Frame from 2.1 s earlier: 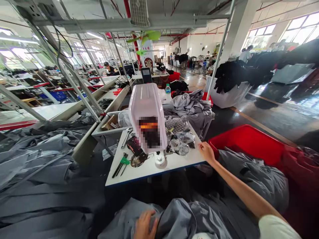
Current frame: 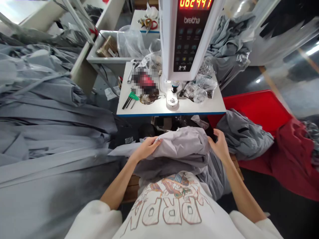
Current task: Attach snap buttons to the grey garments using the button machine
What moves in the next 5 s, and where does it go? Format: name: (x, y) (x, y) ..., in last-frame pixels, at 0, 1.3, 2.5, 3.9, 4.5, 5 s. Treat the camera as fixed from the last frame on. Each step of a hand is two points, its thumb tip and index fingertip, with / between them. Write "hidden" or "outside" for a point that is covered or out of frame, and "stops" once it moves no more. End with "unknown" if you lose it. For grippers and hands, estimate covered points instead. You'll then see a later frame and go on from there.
grey garment: (174, 151) (161, 158) (156, 149) (156, 150) (160, 142) (166, 139)
left hand: (161, 140)/(160, 147) (169, 159)/(173, 159) (152, 153)/(153, 133) (153, 145)/(163, 126) (163, 127)/(160, 119) (169, 102)/(169, 110)
right hand: (206, 136)/(209, 131) (180, 162)/(178, 154) (204, 79)/(203, 79) (163, 137)/(155, 130) (173, 121)/(178, 125) (178, 100)/(178, 103)

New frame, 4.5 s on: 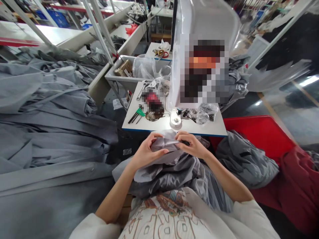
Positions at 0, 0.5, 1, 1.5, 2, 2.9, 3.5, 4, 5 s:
grey garment: (162, 165) (167, 160) (167, 155) stops
left hand: (166, 149)/(164, 140) (174, 123)/(173, 130) (174, 118)/(173, 119) (174, 121)/(175, 117) (174, 121)/(176, 119) (176, 122)/(177, 118) stops
right hand: (177, 145)/(181, 148) (182, 122)/(182, 125) (182, 117)/(181, 119) (182, 122)/(182, 122) (184, 119)/(184, 120) (183, 125)/(179, 120) (202, 122)/(198, 121) (201, 122)/(199, 122) (203, 122)/(202, 122)

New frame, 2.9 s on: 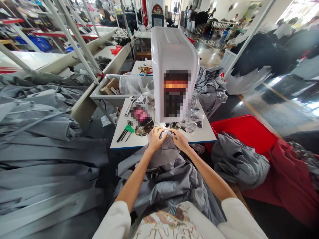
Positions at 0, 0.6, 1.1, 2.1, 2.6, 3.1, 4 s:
right hand: (173, 136)/(168, 131) (191, 130)/(188, 130) (190, 130)/(188, 130) (192, 130)/(190, 130) (170, 131)/(168, 132) (168, 133)/(165, 132) (175, 125)/(175, 123)

